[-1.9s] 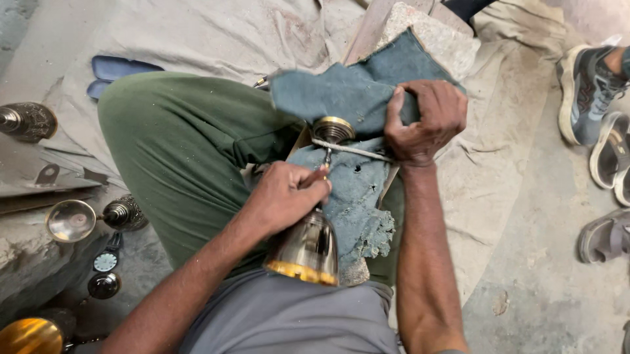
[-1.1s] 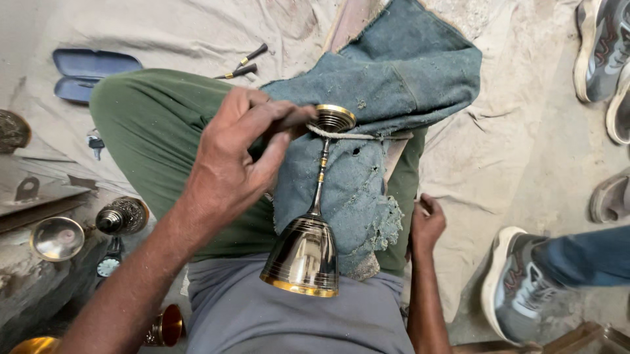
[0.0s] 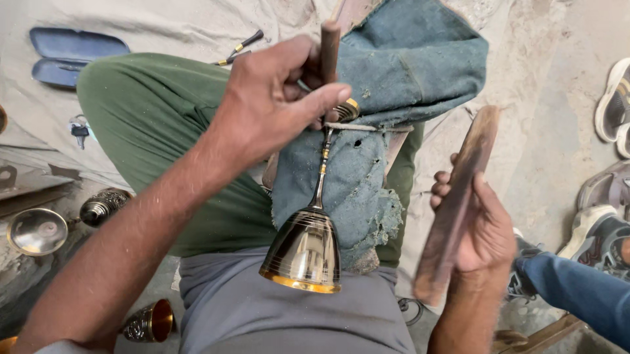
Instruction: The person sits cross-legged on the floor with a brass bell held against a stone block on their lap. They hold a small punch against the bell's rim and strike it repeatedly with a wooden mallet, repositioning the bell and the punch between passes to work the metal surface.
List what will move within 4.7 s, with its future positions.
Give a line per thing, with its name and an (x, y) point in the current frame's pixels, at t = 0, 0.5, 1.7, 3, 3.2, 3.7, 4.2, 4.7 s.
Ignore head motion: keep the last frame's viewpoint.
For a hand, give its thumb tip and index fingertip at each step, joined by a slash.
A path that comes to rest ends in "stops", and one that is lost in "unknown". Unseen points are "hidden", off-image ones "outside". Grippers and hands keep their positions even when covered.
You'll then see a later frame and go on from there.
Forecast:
small wooden-handled punch: (329, 61) (364, 91) (378, 95) (373, 93) (368, 96) (378, 99) (384, 108) (382, 107)
flat wooden mallet stick: (457, 205) (509, 156) (473, 111) (464, 115) (474, 116) (529, 193) (505, 136) (468, 168)
left hand: (341, 97)/(325, 83) (361, 111)/(369, 88) (364, 118)/(382, 79) (359, 112)/(372, 78) (362, 114)/(369, 81) (365, 121)/(386, 82) (369, 128)/(388, 99) (355, 131)/(388, 105)
right hand: (488, 179)/(461, 156) (446, 220)/(477, 176) (458, 161)/(484, 144) (475, 159)/(494, 139) (476, 162)/(501, 146) (485, 171)/(527, 148) (455, 199)/(489, 183) (432, 220)/(475, 220)

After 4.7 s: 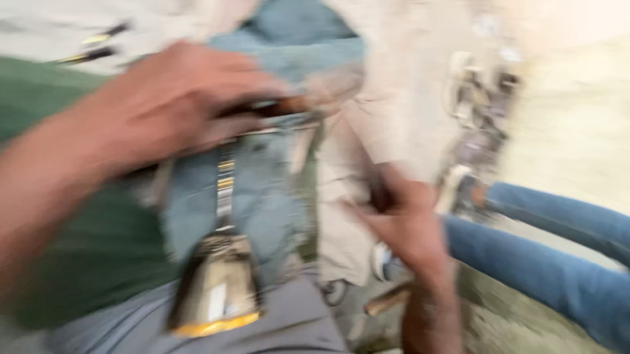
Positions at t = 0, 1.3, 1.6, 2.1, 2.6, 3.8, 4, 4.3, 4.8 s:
brass bell-shaped goblet: (220, 261) (226, 233) (228, 263) stops
small wooden-handled punch: (276, 106) hidden (222, 224) (186, 152) (187, 114) (261, 105) (258, 95) (257, 91) (259, 101)
flat wooden mallet stick: (362, 157) (312, 196) (312, 196) (316, 208) (323, 193) (331, 83) (339, 86) (402, 95) (349, 112)
left hand: (252, 134)/(282, 104) (282, 292)/(290, 275) (250, 267)/(242, 236) (208, 191)/(205, 156) (211, 145)/(206, 93) (244, 125)/(258, 81) (244, 120)/(254, 76) (247, 118)/(256, 69) (246, 125)/(252, 80)
right hand: (341, 208)/(375, 200) (269, 229)/(264, 217) (309, 227)/(307, 214) (298, 229)/(320, 187) (303, 199)/(308, 178) (370, 130)/(369, 114) (378, 136)/(377, 120) (383, 146)/(384, 126) (398, 162)/(400, 149)

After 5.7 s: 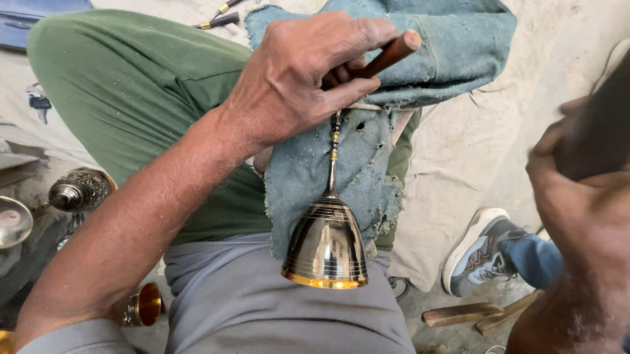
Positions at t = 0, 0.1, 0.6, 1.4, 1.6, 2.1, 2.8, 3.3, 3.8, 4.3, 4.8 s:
small wooden-handled punch: (382, 60) (383, 61) (393, 76) (412, 91) (418, 99) (422, 105) (422, 90) (426, 83) (427, 82) (415, 79) (412, 69)
flat wooden mallet stick: (598, 123) (513, 84) (576, 134) (526, 151) (524, 162) (513, 148) (520, 133) (522, 118) (548, 118) (566, 103) (534, 101)
left hand: (368, 79)/(392, 34) (366, 85)/(386, 37) (379, 95)/(405, 65) (405, 95)/(432, 84) (427, 102)/(415, 93) (436, 103)/(410, 96) (432, 91)/(416, 82) (423, 78)/(426, 71) (409, 87)/(441, 73) (411, 82)/(440, 66) (390, 81)/(423, 50)
right hand: (535, 147)/(574, 110) (541, 151)/(558, 125) (512, 172)/(524, 166) (431, 196)/(459, 183) (429, 189)/(453, 182) (445, 182)/(460, 172) (450, 173)/(472, 163) (469, 164)/(486, 155) (481, 165)/(504, 148) (495, 152)/(510, 142) (508, 155)/(522, 142)

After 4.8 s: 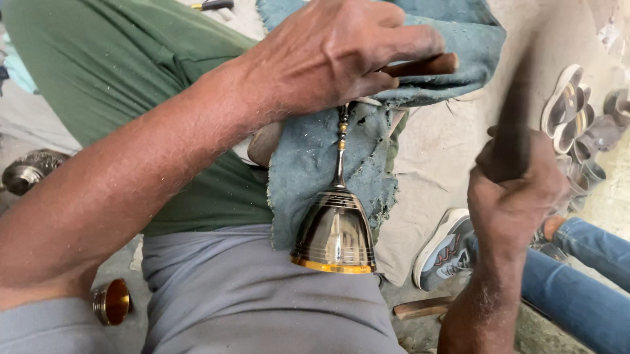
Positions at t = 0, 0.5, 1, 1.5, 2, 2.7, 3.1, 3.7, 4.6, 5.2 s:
small wooden-handled punch: (417, 67) (410, 59) (396, 57) (378, 59) (350, 57) (314, 249) (426, 326) (377, 53) (399, 71) (397, 66)
flat wooden mallet stick: (520, 103) (562, 86) (553, 66) (463, 61) (616, 35) (393, 177) (393, 177) (381, 196) (471, 69) (461, 83)
left hand: (395, 77)/(431, 50) (385, 80)/(419, 35) (383, 81)/(411, 36) (371, 78)/(389, 44) (361, 70)/(363, 42) (349, 272)/(319, 222) (404, 333)/(426, 312) (387, 96)/(396, 34) (377, 92)/(409, 53) (380, 91)/(406, 44)
right hand: (487, 153)/(500, 142) (515, 155)/(525, 141) (526, 137)/(529, 117) (529, 130)/(530, 120) (529, 103)/(534, 85) (388, 222)/(403, 206) (373, 275)/(366, 250) (363, 227)/(390, 186) (459, 130)/(502, 103) (459, 154)/(483, 149)

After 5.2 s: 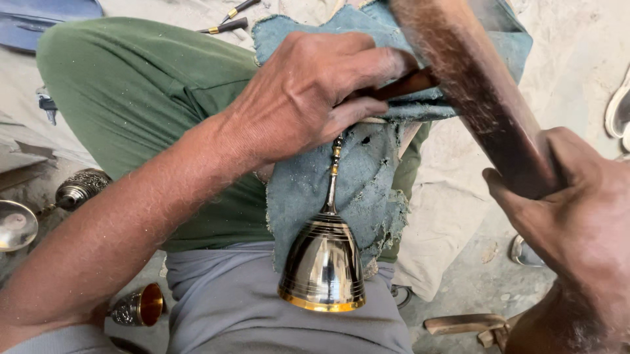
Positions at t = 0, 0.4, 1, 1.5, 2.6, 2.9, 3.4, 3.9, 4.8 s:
small wooden-handled punch: (398, 88) (388, 77) (396, 78) (403, 88) (418, 100) (427, 113) (428, 111) (425, 108) (417, 95)
flat wooden mallet stick: (480, 98) (596, 185) (585, 84) (604, 101) (553, 195) (511, 153) (501, 157) (570, 156) (597, 139)
left hand: (382, 113)/(404, 65) (377, 100)/(399, 60) (375, 96)/(400, 59) (384, 109)/(423, 71) (402, 108)/(445, 91) (412, 124)/(446, 112) (425, 116)/(436, 104) (407, 115)/(452, 100) (402, 103)/(440, 81)
right hand: (483, 174)/(512, 170) (514, 165)/(542, 165) (491, 116)/(532, 108) (470, 160)/(522, 139) (446, 211)/(484, 189) (455, 198)/(474, 195) (465, 198)/(484, 186) (478, 199)/(504, 187) (505, 184)/(519, 172)

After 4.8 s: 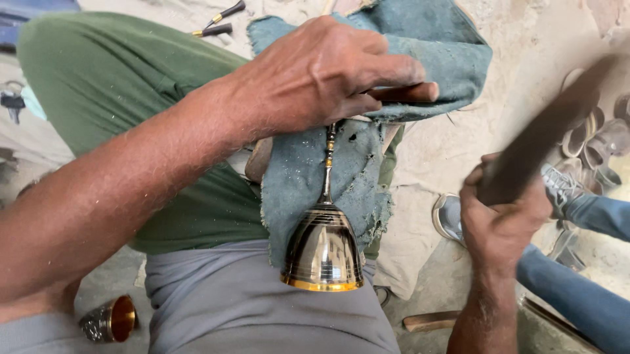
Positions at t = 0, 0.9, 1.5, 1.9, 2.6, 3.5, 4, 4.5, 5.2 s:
small wooden-handled punch: (400, 93) (382, 83) (363, 78) (357, 76) outside (373, 96) (391, 90) (394, 90) (388, 93)
flat wooden mallet stick: (543, 133) (476, 96) (462, 90) (454, 89) (476, 234) (458, 209) (533, 175) (533, 121) (453, 122)
left hand: (387, 101)/(420, 80) (366, 103)/(397, 65) (360, 95)/(376, 60) (349, 96)/(366, 70) outside/(352, 342) (386, 132)/(398, 79) (368, 107)/(405, 70) (373, 107)/(402, 72) (370, 110)/(397, 75)
right hand: (473, 176)/(484, 165) (493, 167)/(511, 151) (518, 143)/(528, 121) (514, 136)/(523, 118) (381, 289)/(404, 253) (398, 245)/(419, 212) (460, 179)/(496, 160) (457, 144)/(476, 137) (443, 186)/(466, 180)

